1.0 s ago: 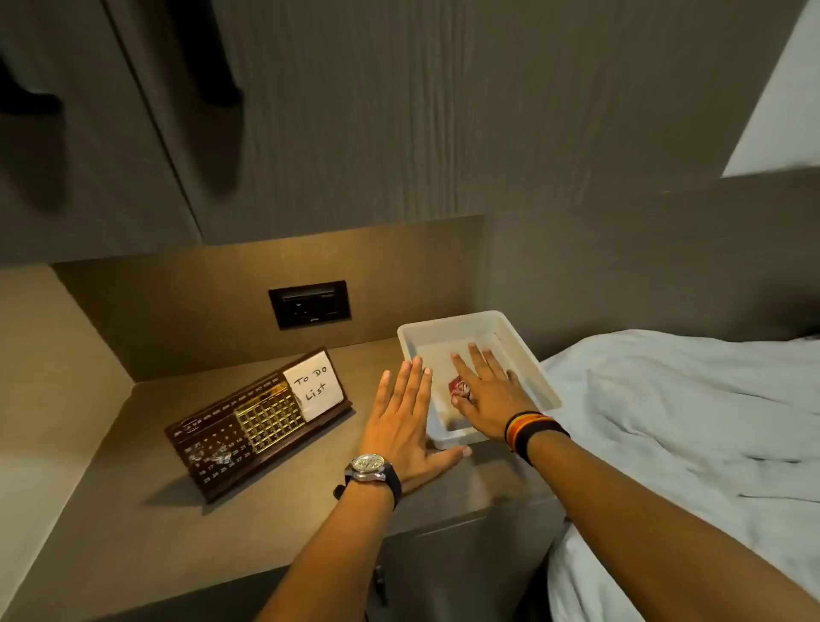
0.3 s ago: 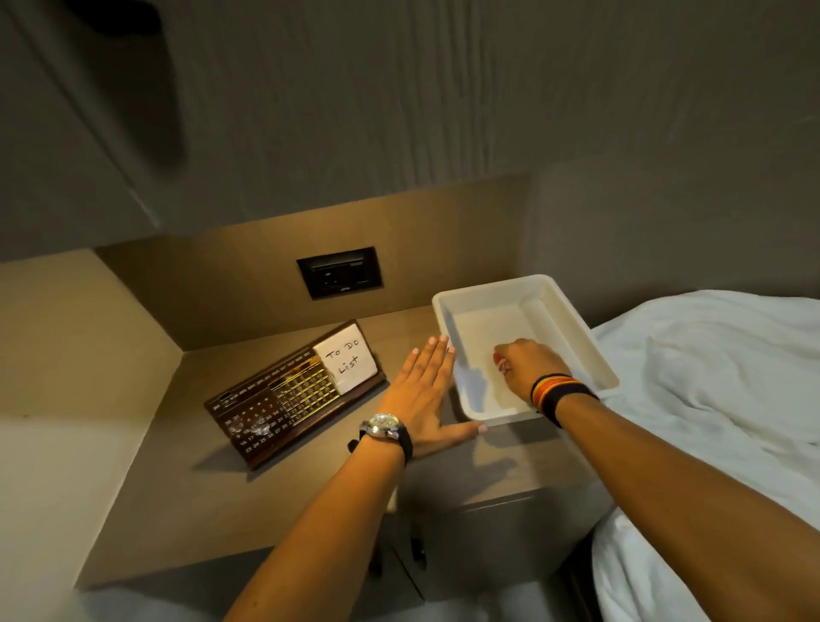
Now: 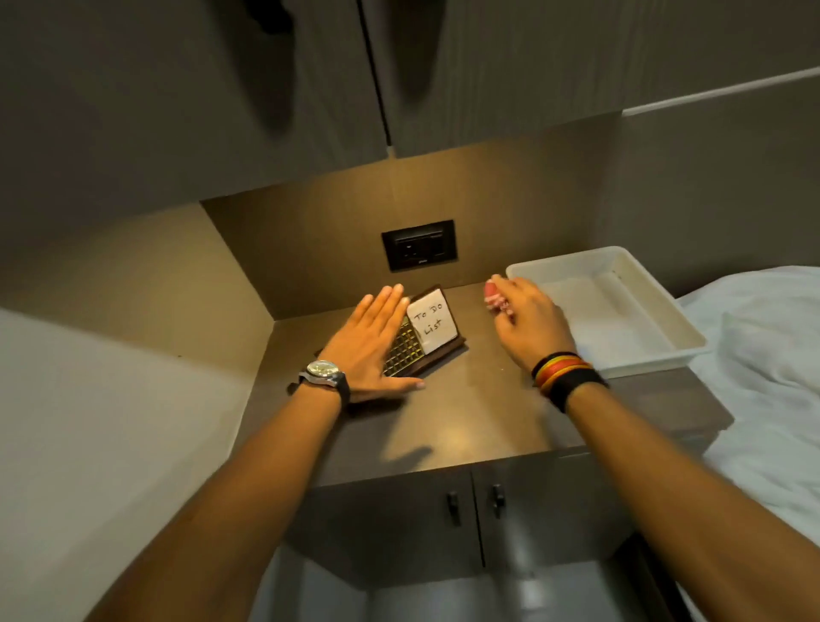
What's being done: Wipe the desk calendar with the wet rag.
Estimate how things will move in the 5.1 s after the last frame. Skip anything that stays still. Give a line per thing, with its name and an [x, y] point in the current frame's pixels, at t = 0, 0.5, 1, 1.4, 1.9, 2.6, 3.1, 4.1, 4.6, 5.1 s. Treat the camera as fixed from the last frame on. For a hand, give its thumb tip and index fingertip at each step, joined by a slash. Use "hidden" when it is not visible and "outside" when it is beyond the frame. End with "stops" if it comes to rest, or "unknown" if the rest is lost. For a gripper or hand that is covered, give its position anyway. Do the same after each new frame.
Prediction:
red and white checked rag: [496, 298] [366, 369] [396, 371] [408, 382] [404, 389] [412, 387] [416, 391] [420, 376] [428, 372] [437, 346]
brown wooden desk calendar with to-do note: [400, 349] [400, 349] [419, 349] [432, 351] [431, 348] [433, 345] [434, 346] [436, 342] stops
left hand: [426, 382]/[404, 297] [325, 392]/[354, 304] [389, 419]/[403, 315] [408, 410]/[411, 316] [418, 411]/[410, 313] [420, 411]/[412, 312] [423, 410]/[414, 311] [425, 408]/[414, 310] stops
right hand: [506, 310]/[497, 282] [383, 391]/[389, 351] [408, 385]/[415, 345] [408, 393]/[418, 356] [416, 401]/[417, 362] [418, 410]/[420, 370] [428, 401]/[425, 362] [428, 397]/[423, 360] [441, 388]/[435, 352] [443, 362]/[441, 331]

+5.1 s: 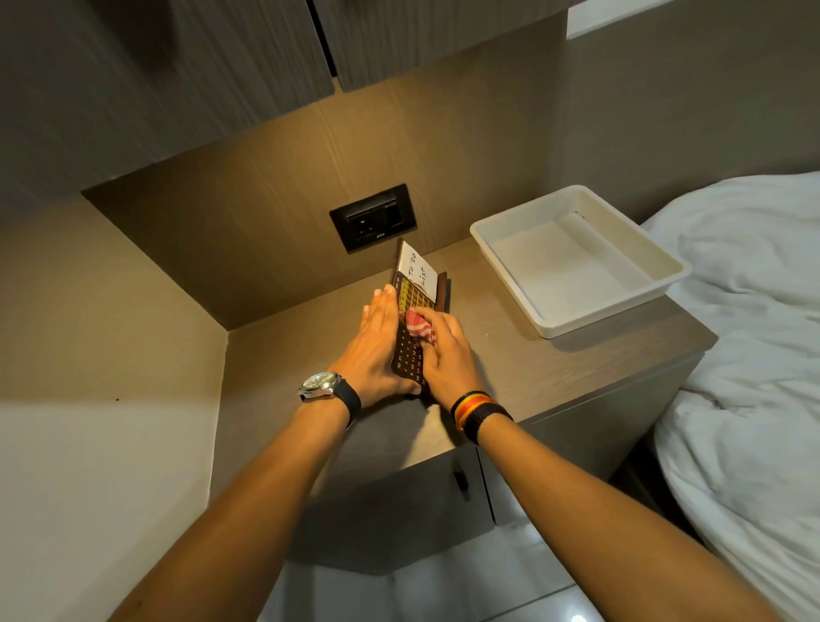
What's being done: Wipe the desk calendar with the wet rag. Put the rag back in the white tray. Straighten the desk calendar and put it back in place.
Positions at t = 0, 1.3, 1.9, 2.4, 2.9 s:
red and white checked rag: [419, 326] [578, 245] [582, 251] stops
left hand: [423, 389]/[388, 289] [588, 351]/[525, 253] [590, 329]/[511, 264] [485, 347]/[411, 352] [399, 337]/[365, 370]
right hand: [426, 340]/[417, 307] [587, 259]/[562, 236] [530, 280]/[524, 239] [427, 244]/[431, 232] [425, 259]/[418, 260]

